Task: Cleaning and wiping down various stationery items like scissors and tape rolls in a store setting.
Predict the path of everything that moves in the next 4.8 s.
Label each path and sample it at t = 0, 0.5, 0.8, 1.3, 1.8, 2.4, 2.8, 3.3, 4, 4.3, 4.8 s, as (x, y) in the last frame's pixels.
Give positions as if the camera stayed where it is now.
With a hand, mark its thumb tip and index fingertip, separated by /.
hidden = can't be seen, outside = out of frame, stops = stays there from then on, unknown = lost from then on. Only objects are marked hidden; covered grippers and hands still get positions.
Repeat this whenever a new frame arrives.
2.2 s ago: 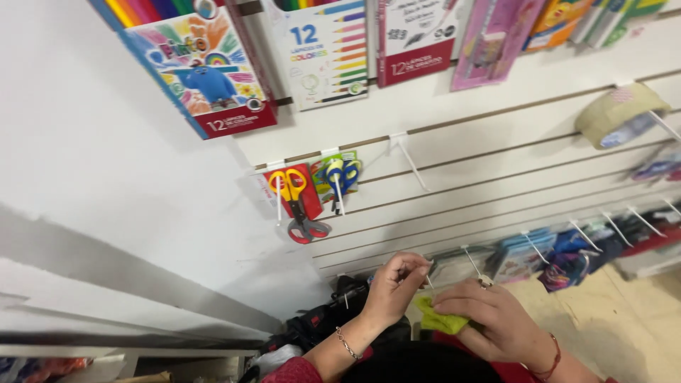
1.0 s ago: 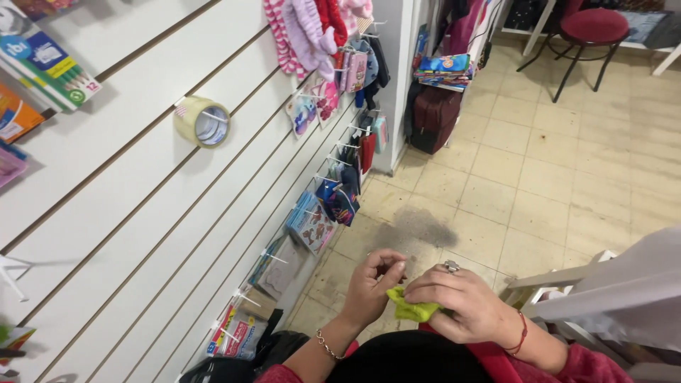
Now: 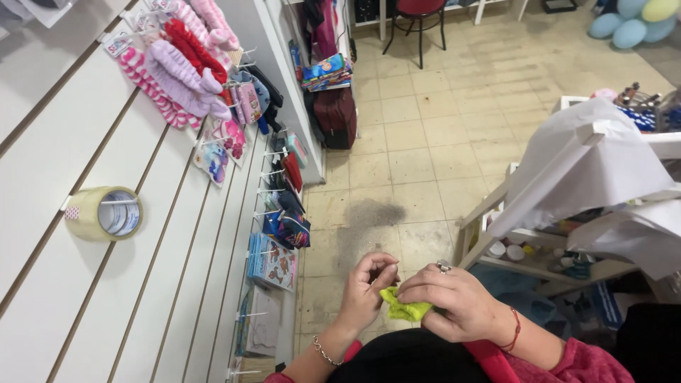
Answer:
yellow-green cleaning cloth: (403, 305) (427, 361) (458, 368) (572, 377) (628, 381) (630, 287) (665, 256) outside outside outside outside
left hand: (396, 271)/(398, 263) (427, 318)/(431, 310) (449, 325)/(454, 318) (556, 336)/(559, 328) (604, 336)/(607, 326) (619, 263)/(621, 256) (669, 240)/(674, 239) outside outside outside outside
right hand: (431, 311)/(404, 298) (452, 375)/(427, 353) outside/(460, 361) outside/(577, 368) outside/(633, 372) (650, 307)/(635, 275) (669, 275)/(669, 244) outside outside outside outside

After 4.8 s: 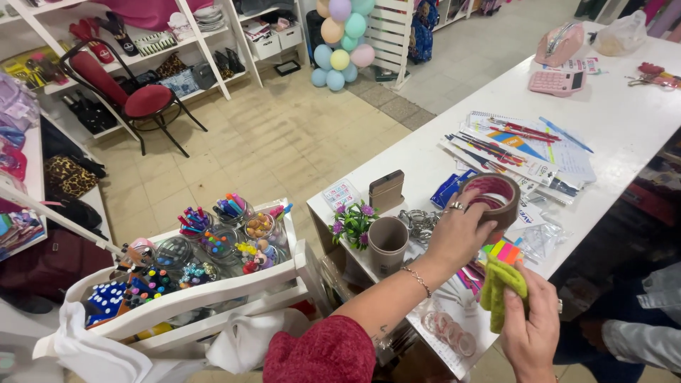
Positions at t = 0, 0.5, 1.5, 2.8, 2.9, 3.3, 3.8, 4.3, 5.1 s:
yellow-green cleaning cloth: (500, 289) (455, 279) outside outside outside outside outside outside hidden
brown packing tape roll: (491, 201) (428, 276) outside outside outside outside outside outside hidden
left hand: (492, 225)/(484, 212) (401, 313)/(394, 288) outside outside outside outside unknown
right hand: (509, 295)/(515, 267) (452, 311)/(463, 276) outside outside outside outside outside unknown

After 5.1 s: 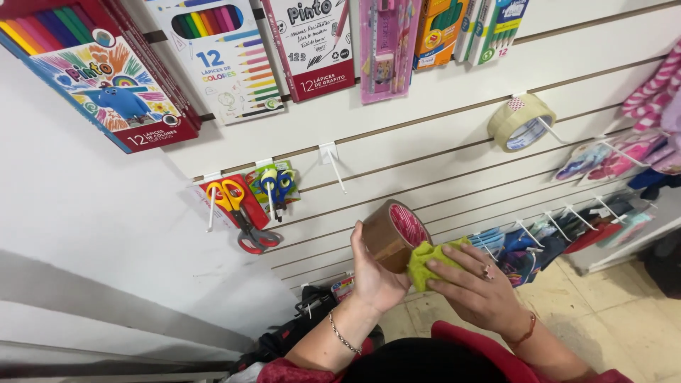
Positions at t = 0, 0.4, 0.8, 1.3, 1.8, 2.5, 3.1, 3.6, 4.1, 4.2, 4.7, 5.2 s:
yellow-green cleaning cloth: (431, 264) (432, 254) (443, 201) (425, 206) (394, 266) (407, 276) (349, 220) (373, 246) (413, 235) (424, 230) (456, 216) (463, 205)
brown packing tape roll: (396, 235) (407, 239) (412, 230) (398, 234) (383, 233) (373, 243) (324, 176) (331, 176) (396, 157) (407, 153) (459, 136) (474, 129)
white metal slatwall hook: (335, 168) (335, 168) (335, 168) (335, 168) (335, 168) (335, 168) (335, 168) (331, 169) (401, 156) (414, 153) (468, 139) (482, 141)
left hand: (357, 225)/(404, 220) (378, 228)/(410, 218) (410, 253)/(375, 211) (408, 265)/(397, 251) (350, 245)/(364, 245) (331, 244)/(328, 219) (337, 205)/(324, 185) (343, 192)/(343, 176) (410, 176)/(413, 163) (425, 173)/(428, 159) (478, 156)/(483, 143) (473, 152)/(474, 138)
right hand: (438, 287)/(428, 278) (443, 270)/(436, 251) (445, 213)/(433, 197) (433, 232)/(424, 207) (410, 282)/(400, 278) (389, 272)/(381, 226) (338, 191)/(337, 190) (368, 227)/(365, 209) (409, 214)/(407, 196) (420, 207)/(419, 189) (460, 188)/(458, 173) (470, 182)/(468, 164)

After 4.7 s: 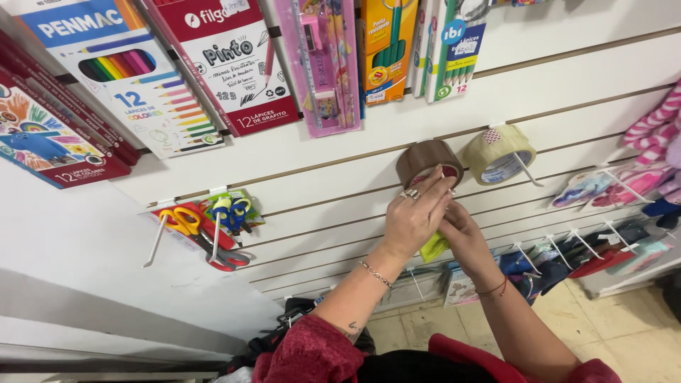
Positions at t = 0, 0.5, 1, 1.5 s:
yellow-green cleaning cloth: (433, 246) (441, 234) (445, 238) (451, 249)
brown packing tape roll: (429, 168) (444, 163) (453, 162) (445, 165)
white metal slatwall hook: (439, 171) (456, 174) stops
left hand: (449, 192)/(454, 179) (443, 188)/(443, 173) (454, 174)/(462, 156) (445, 190)/(445, 166)
right hand: (438, 217)/(440, 199) (448, 211)/(451, 190) (448, 216)/(449, 192) (454, 232)/(451, 208)

